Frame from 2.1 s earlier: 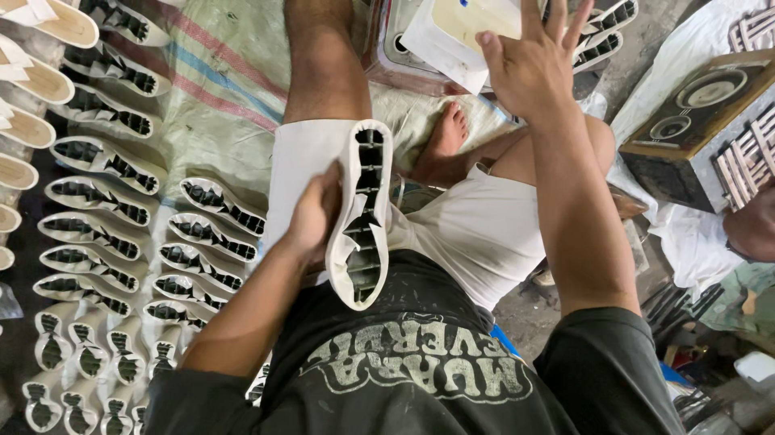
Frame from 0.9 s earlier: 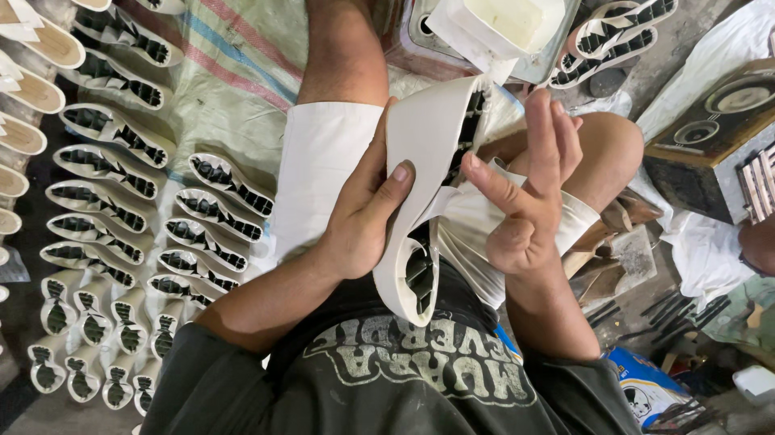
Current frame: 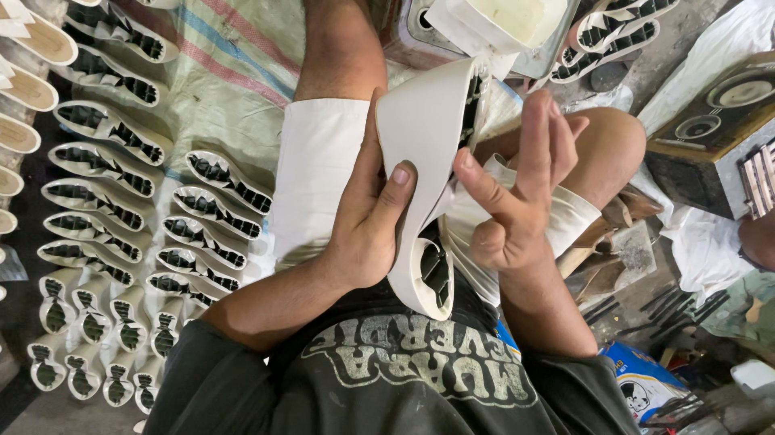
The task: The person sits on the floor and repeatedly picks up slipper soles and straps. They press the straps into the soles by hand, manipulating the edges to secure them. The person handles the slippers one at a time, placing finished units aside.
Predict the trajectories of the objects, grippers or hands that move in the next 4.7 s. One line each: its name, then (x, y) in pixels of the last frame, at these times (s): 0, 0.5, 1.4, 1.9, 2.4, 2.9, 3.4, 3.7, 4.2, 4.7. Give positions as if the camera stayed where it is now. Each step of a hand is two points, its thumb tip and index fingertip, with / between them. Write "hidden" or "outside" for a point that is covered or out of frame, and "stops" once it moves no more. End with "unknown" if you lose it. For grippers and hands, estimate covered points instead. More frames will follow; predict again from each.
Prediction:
white wedge slipper sole: (426, 184) (427, 174) (389, 130) (404, 129) (434, 155) (424, 149) (432, 149) (435, 144) (414, 118) (412, 121)
left hand: (402, 167)/(381, 96) (399, 160)/(373, 94) (359, 113)/(382, 99) (364, 138)/(383, 91) (389, 176)/(387, 99) (388, 177)/(376, 102) (392, 182)/(380, 104) (394, 180)/(378, 104) (358, 130)/(422, 124) (366, 151)/(377, 85)
right hand: (491, 231)/(456, 163) (460, 252)/(439, 190) (540, 99)/(509, 96) (549, 70)/(526, 81) (471, 213)/(440, 150) (454, 225)/(442, 165) (452, 249)/(418, 186) (456, 269)/(418, 207) (541, 23)/(536, 41) (481, 223)/(428, 175)

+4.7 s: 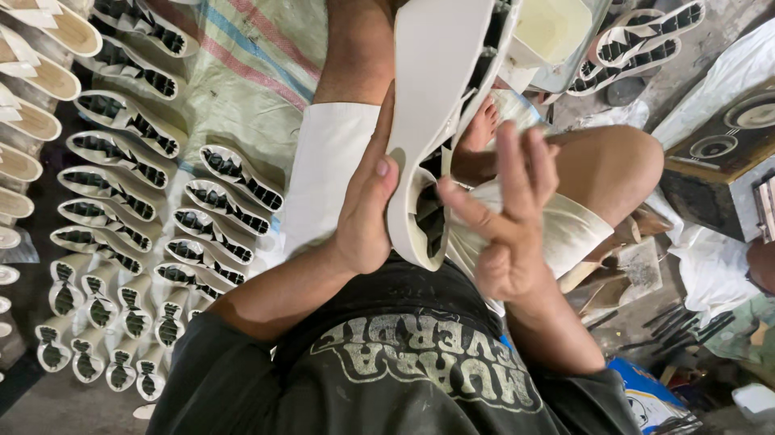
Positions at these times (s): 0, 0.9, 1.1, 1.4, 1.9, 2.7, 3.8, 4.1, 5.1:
white wedge slipper sole: (436, 127) (472, 126) (470, 127) (473, 130) (441, 132) (421, 117) (491, 116) (491, 124) (476, 132)
left hand: (387, 156)/(401, 87) (404, 176)/(413, 107) (403, 174)/(411, 107) (405, 180)/(412, 110) (381, 157)/(408, 101) (361, 127)/(431, 133) (398, 134)/(457, 120) (405, 133)/(468, 140) (394, 124)/(455, 131)
right hand: (501, 236)/(447, 182) (465, 301)/(426, 232) (463, 304)/(425, 230) (461, 296)/(431, 210) (487, 280)/(427, 214) (576, 20)/(557, 22) (460, 291)/(419, 200) (457, 306)/(412, 232) (505, 283)/(464, 190)

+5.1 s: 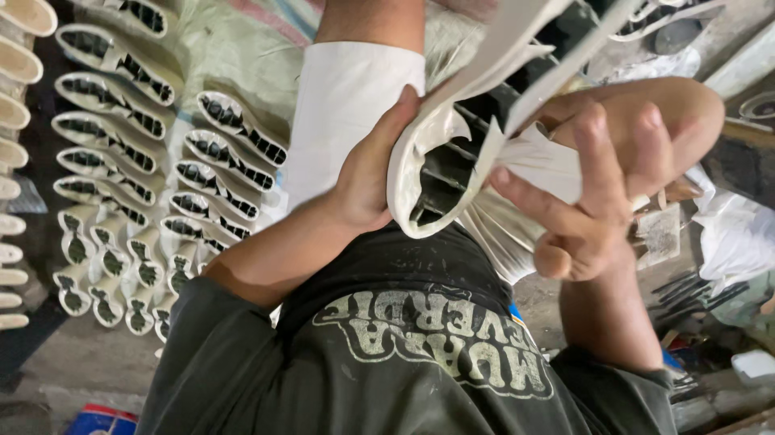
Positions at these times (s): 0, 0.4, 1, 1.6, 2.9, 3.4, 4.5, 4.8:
white wedge slipper sole: (496, 97) (455, 83) (452, 80) (484, 195) (232, 173) stops
white wedge slipper sole: hidden hidden hidden hidden hidden hidden (610, 16) (665, 83)
left hand: (407, 86)/(475, 94) (372, 117)/(422, 58) (380, 113)/(444, 77) (406, 115)/(462, 178) (260, 127)/(274, 106) (307, 84)/(286, 57) (384, 68)/(338, 9) (377, 80)/(338, 29)
right hand: (526, 263)/(483, 161) (464, 264)/(443, 156) (471, 216)/(481, 94) (562, 227)/(768, 54) (601, 128)/(701, 82) (747, 74)/outside (600, 68)/(681, 57) (670, 135)/(759, 124)

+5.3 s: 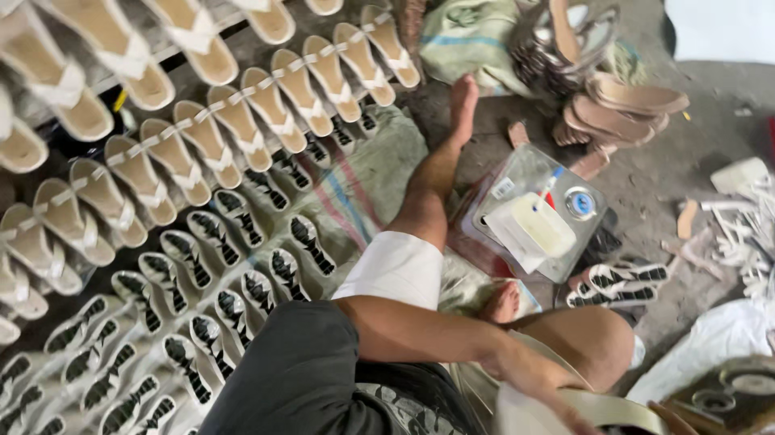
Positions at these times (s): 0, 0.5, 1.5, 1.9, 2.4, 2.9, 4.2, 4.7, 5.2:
white wedge slipper sole: (569, 405) (556, 392) (574, 389) (550, 395) (511, 287) (520, 262) (459, 280) (491, 298) (493, 314)
left hand: (590, 412)/(596, 403) outside/(565, 376) (559, 401)/(581, 366) (550, 384)/(571, 362) (504, 278)/(530, 247) (495, 239)/(515, 266) (446, 253)/(466, 267) (477, 266)/(492, 265) (483, 283)/(500, 277)
right hand: (620, 374)/(692, 353) (558, 356)/(606, 319) (738, 426)/(754, 371) (620, 374)/(649, 314) (600, 328)/(633, 290) (455, 344)/(509, 295) (557, 227)/(558, 229) (591, 321)/(560, 269) (549, 320)/(536, 270)

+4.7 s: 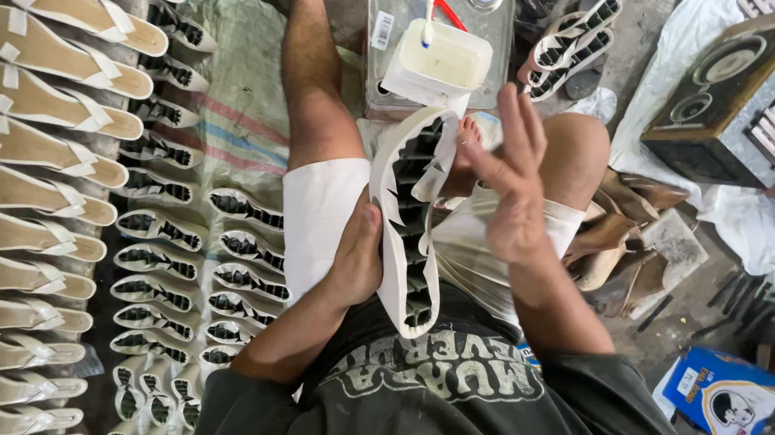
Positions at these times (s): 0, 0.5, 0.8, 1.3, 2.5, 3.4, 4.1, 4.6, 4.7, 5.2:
white wedge slipper sole: (412, 217) (421, 235) (425, 232) (427, 229) (370, 173) (384, 180) (403, 179) (396, 168) (399, 168) (371, 157)
left hand: (368, 206)/(398, 173) (383, 222)/(412, 182) (389, 224)/(414, 182) (393, 222)/(414, 174) (328, 162)/(368, 152) (340, 181)/(371, 152) (365, 197)/(384, 153) (363, 191)/(378, 146) (361, 190)/(377, 146) (335, 174)/(363, 152)
right hand: (516, 183)/(459, 138) (477, 207)/(442, 150) (466, 248)/(423, 192) (468, 276)/(421, 219) (481, 229)/(513, 159) (492, 103)/(471, 106) (449, 257)/(405, 204) (451, 273)/(409, 222) (446, 265)/(407, 218) (460, 62)/(453, 64)

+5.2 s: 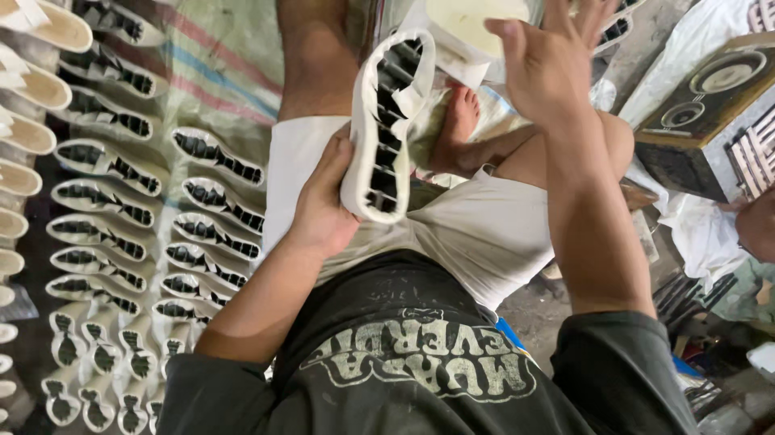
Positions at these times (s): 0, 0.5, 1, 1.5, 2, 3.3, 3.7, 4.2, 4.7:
white wedge slipper sole: (387, 127) (404, 126) (415, 130) (400, 138) (402, 142) (324, 130) (391, 181) (396, 201) (398, 207)
left hand: (345, 141)/(378, 119) (353, 154)/(371, 109) (373, 177)/(376, 118) (363, 165)/(366, 108) (364, 161)/(368, 111) (242, 99)/(274, 53) (319, 160)/(384, 118) (339, 183)/(390, 123) (340, 170)/(399, 133)
right hand: (507, 32)/(493, 33) (522, 135)/(478, 118) (465, 249)/(415, 193) (455, 295)/(414, 231) (449, 297)/(411, 232) (520, 74)/(521, 80) (497, 240)/(427, 150) (445, 231)/(421, 150) (434, 243)/(405, 170)

